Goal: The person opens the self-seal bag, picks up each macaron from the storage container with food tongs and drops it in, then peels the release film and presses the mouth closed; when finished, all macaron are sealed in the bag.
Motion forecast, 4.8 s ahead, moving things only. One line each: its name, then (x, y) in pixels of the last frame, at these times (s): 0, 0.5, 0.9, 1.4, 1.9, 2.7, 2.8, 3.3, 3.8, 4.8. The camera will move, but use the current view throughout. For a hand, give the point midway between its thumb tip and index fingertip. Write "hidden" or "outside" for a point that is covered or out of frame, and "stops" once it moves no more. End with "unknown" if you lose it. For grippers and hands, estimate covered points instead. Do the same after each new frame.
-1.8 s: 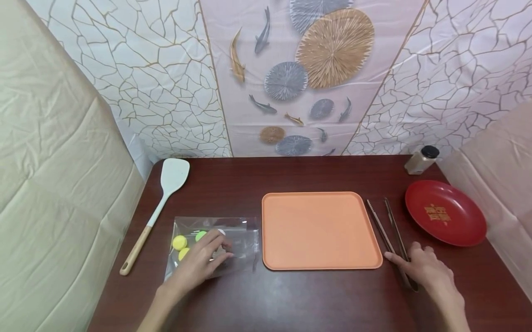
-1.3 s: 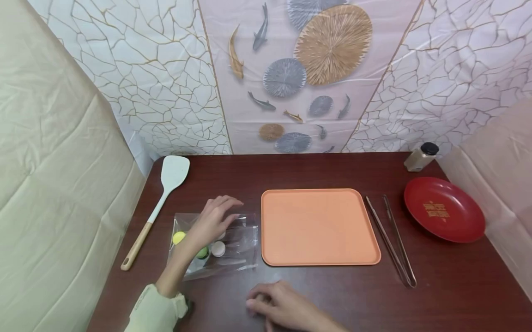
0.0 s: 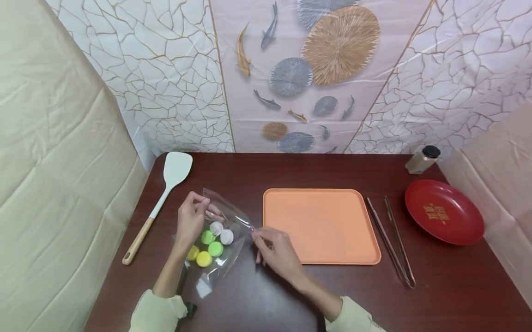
clear self-seal bag with macarons: (217, 241) (223, 226) (222, 220) (222, 215) (222, 217) (225, 226) stops
left hand: (215, 201) (200, 200) (198, 198) (199, 201) (204, 199) (208, 205) stops
right hand: (254, 235) (259, 210) (260, 204) (263, 205) (235, 199) (209, 200) (208, 202) (209, 202) (208, 203) (217, 194)

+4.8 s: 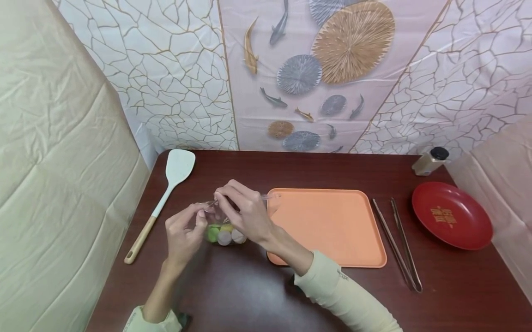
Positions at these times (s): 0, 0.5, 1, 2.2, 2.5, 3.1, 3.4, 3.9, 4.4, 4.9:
thin release film strip: (211, 203) (235, 195) (252, 195) (306, 199) (321, 203) (392, 229) (393, 249) (382, 228) (383, 225) (383, 222)
right hand: (222, 195) (251, 187) (275, 189) (352, 189) (372, 197) (408, 215) (399, 228) (386, 212) (375, 186) (269, 217)

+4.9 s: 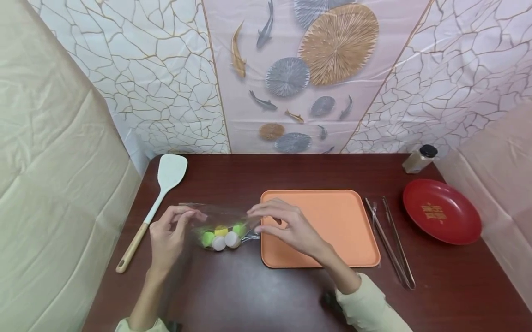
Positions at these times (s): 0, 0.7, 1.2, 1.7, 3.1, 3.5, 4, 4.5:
right hand: (261, 220) (261, 208) (259, 205) (258, 206) (220, 214) (213, 216) (238, 216) (259, 214)

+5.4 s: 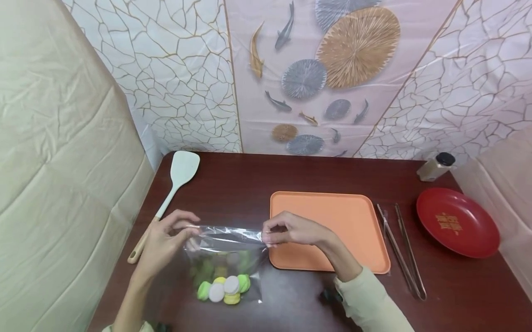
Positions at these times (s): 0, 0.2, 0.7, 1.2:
clear self-seal bag with macarons: (227, 264) (229, 252) (234, 234) (235, 232)
left hand: (204, 224) (206, 212) (215, 202) (216, 201)
right hand: (273, 240) (270, 222) (267, 201) (271, 201)

